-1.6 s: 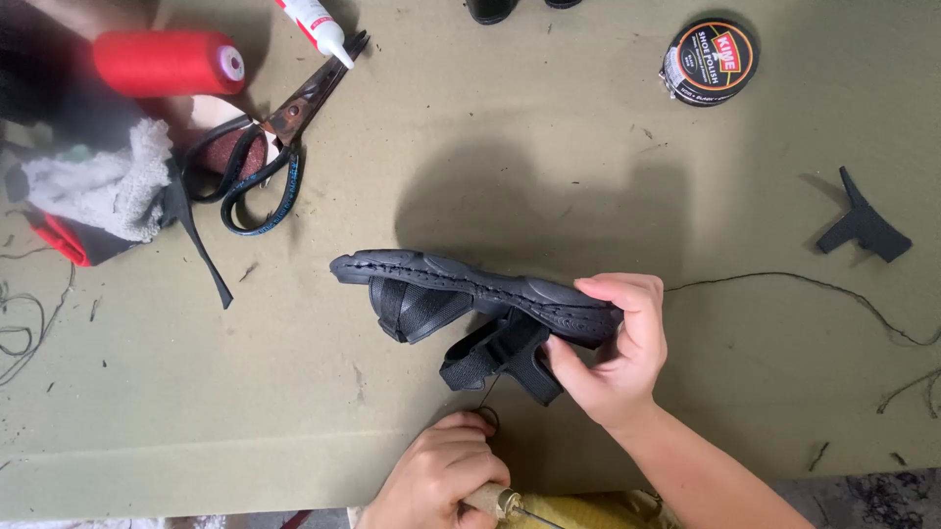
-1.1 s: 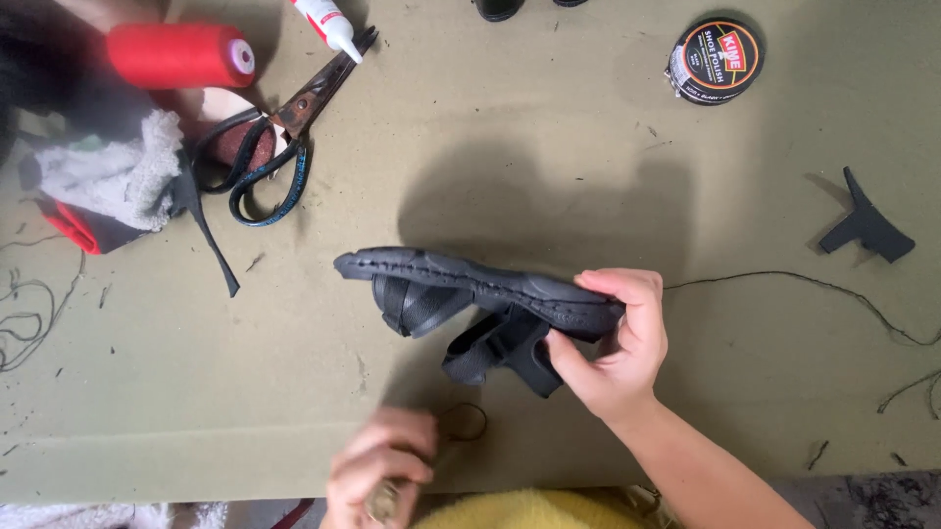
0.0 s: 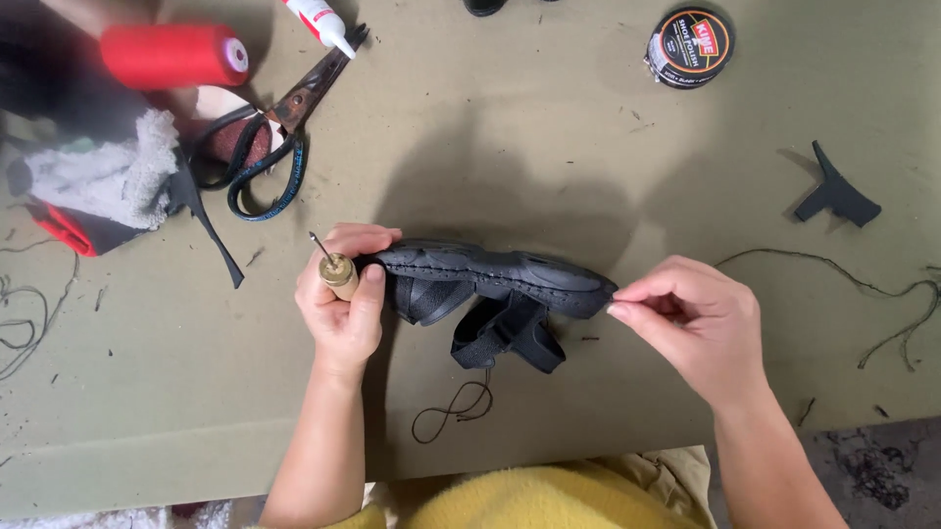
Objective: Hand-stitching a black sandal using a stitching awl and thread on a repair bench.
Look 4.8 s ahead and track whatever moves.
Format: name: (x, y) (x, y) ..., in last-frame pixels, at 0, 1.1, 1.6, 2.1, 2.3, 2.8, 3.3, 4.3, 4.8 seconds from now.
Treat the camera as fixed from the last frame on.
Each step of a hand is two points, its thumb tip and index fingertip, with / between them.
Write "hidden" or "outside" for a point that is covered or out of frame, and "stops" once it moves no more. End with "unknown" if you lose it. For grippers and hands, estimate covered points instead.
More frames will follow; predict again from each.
long black stitching thread: (779, 253) (784, 262) (783, 263) (782, 264) (781, 265) (792, 267) (798, 266) (768, 257) (768, 257)
left hand: (378, 262)/(385, 248) (377, 262)/(386, 248) (378, 263)/(387, 248) (377, 264)/(386, 248) (378, 263)/(385, 247) (374, 264)/(383, 251) (372, 264)/(383, 249) (374, 259)/(383, 241) (373, 250)/(377, 227)
right hand: (616, 303)/(619, 299) (611, 306)/(617, 304) (610, 307)/(615, 303) (614, 307)/(619, 302) (619, 305)/(625, 303) (657, 310)/(662, 317) (649, 307)/(654, 314) (650, 290)/(663, 258) (558, 318)/(577, 260)

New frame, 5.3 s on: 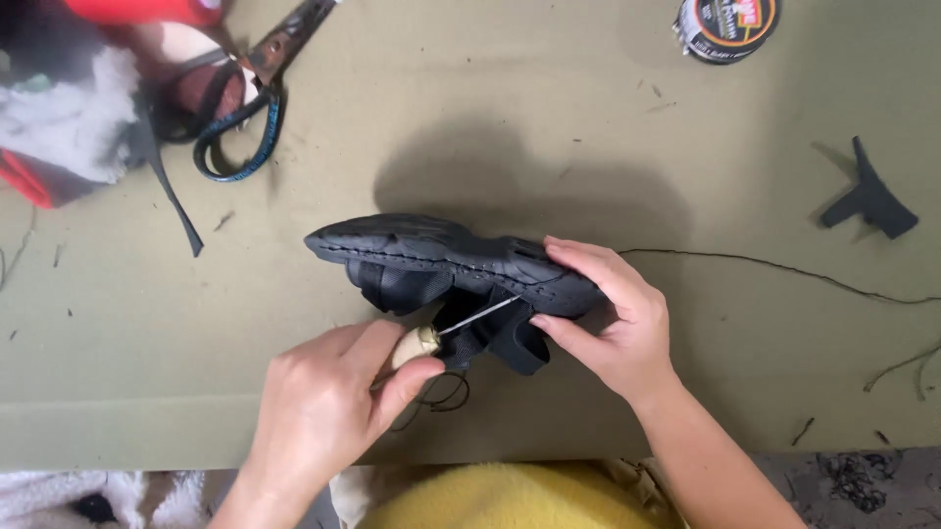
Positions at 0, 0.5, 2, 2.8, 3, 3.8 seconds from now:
wooden-handled stitching awl: (423, 341) (438, 330) (447, 325) (436, 325) (432, 327) (448, 330)
left hand: (432, 365)/(386, 362) (450, 345)/(371, 375) (460, 340)/(387, 357) (451, 344)/(377, 353) (447, 341)/(371, 359) (466, 346)/(392, 366)

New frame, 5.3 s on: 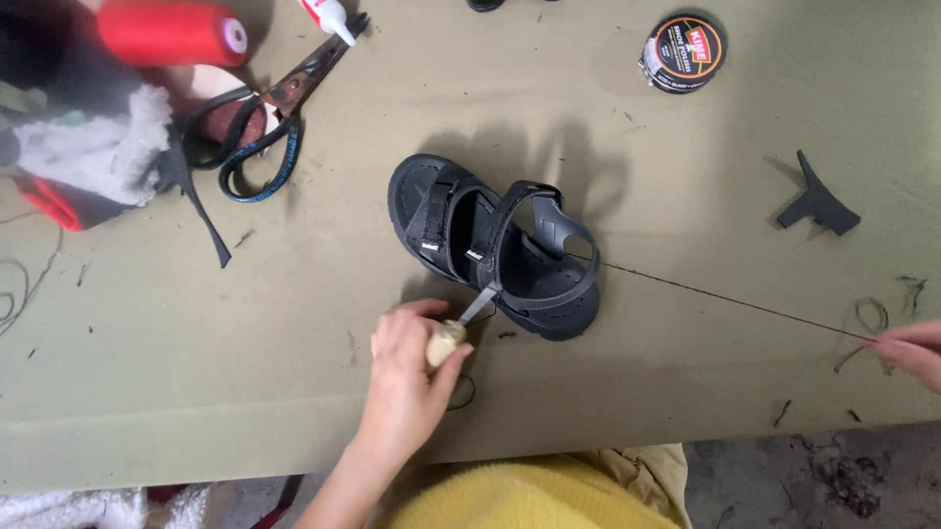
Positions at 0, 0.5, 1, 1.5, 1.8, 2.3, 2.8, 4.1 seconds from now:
black sandal: (491, 244) (491, 244) (491, 244) (474, 233) (485, 233) (483, 231) (482, 230) (474, 244)
wooden-handled stitching awl: (448, 336) (390, 351) (19, 386) (454, 305) (471, 302) (465, 312) (460, 310) (451, 349)
long black stitching thread: (735, 301) (770, 299) (688, 273) stops
left hand: (462, 345)/(443, 344) (419, 353)/(412, 345) (67, 351)/(40, 337) (440, 326)/(419, 328) (467, 322)/(436, 325) (460, 331)/(420, 340) (454, 326)/(413, 345) (455, 366)/(410, 361)

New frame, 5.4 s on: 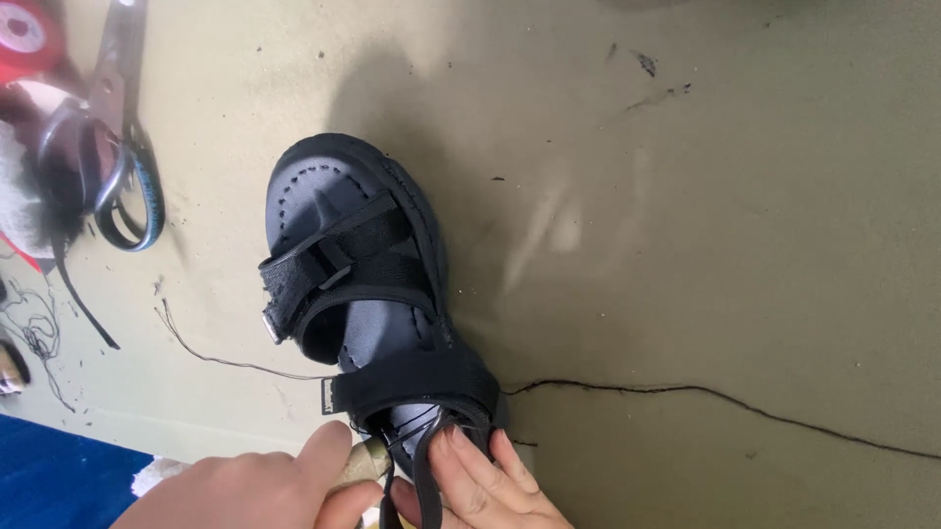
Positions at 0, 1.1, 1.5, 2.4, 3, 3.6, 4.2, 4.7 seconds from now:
black sandal: (385, 314) (390, 309) (389, 302) (387, 300) (385, 304) (397, 309) (365, 481) outside
wooden-handled stitching awl: (368, 457) (364, 441) (365, 453) (366, 457) (367, 460) (368, 440) (363, 509) outside
left hand: (371, 484)/(320, 477) (358, 466)/(294, 450) (375, 468)/(346, 488) (374, 472)/(336, 470) (380, 472)/(346, 459) (365, 478)/(332, 452) outside/(349, 496) outside
right hand: (399, 507)/(401, 479) (440, 523)/(433, 453) (460, 518)/(438, 454) (457, 515)/(433, 457) (463, 515)/(436, 459) outside/(432, 514) outside/(464, 466) outside

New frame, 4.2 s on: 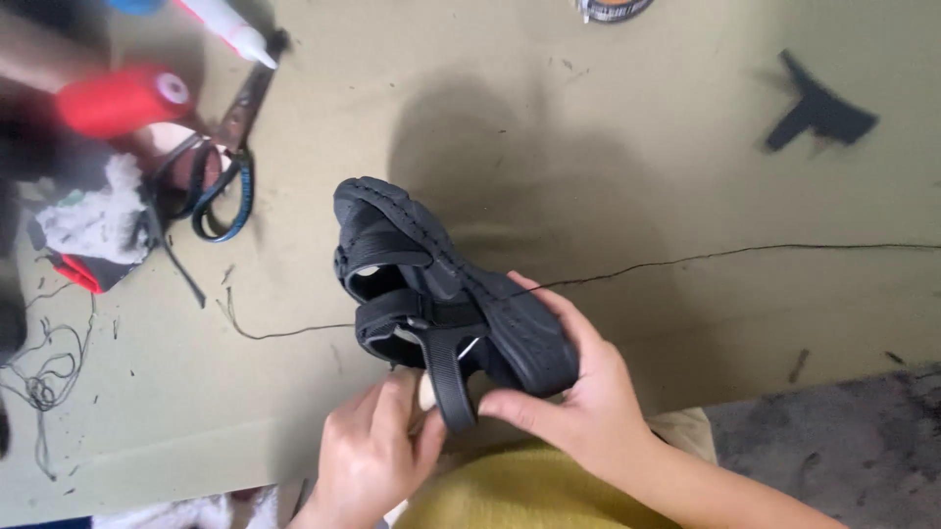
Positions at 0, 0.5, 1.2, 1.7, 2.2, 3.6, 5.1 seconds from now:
black sandal: (448, 297) (387, 425) (396, 400) (402, 445) outside (449, 486) outside
wooden-handled stitching awl: (428, 389) (422, 510) (411, 475) (413, 523) outside (484, 506) (452, 521)
left hand: (433, 407)/(416, 381) outside/(438, 505) (396, 493)/(381, 466) outside/(378, 515) outside outside/(461, 519) outside/(462, 469)
right hand: (483, 399)/(513, 283) (485, 499)/(495, 412) (458, 519)/(469, 394) outside/(472, 385) outside/(460, 478) outside/(485, 448) outside/(454, 487)

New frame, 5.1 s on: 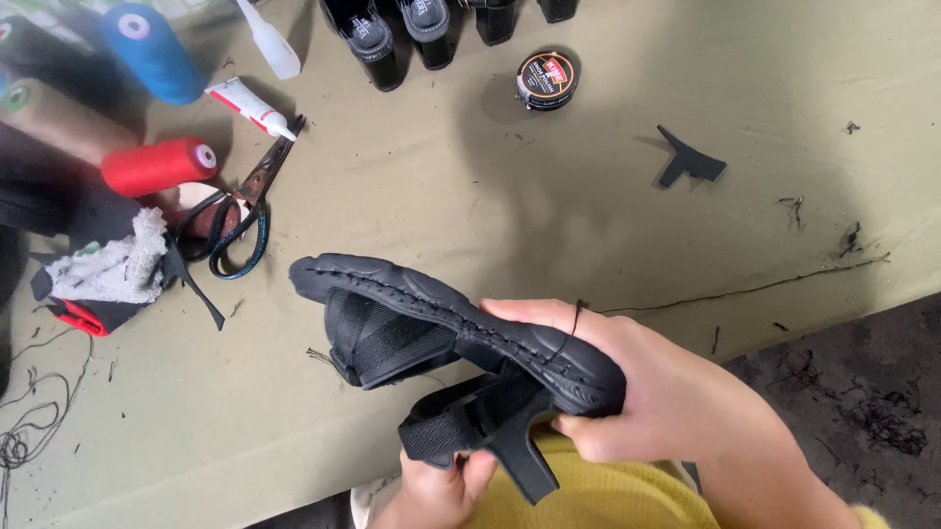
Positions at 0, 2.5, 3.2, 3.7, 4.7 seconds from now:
black sandal: (459, 350) (488, 349) (438, 300) (441, 287) (429, 310)
wooden-handled stitching awl: (462, 457) (487, 462) (440, 351) (444, 330) (448, 374)
left hand: (487, 460)/(466, 413) (494, 436)/(498, 471) (430, 381)/(413, 371) (422, 347)/(410, 339) (439, 364)/(442, 414)
right hand: (575, 421)/(483, 310) (606, 417)/(523, 311) (493, 319)/(491, 303) (519, 403)/(502, 330) (534, 393)/(502, 365)

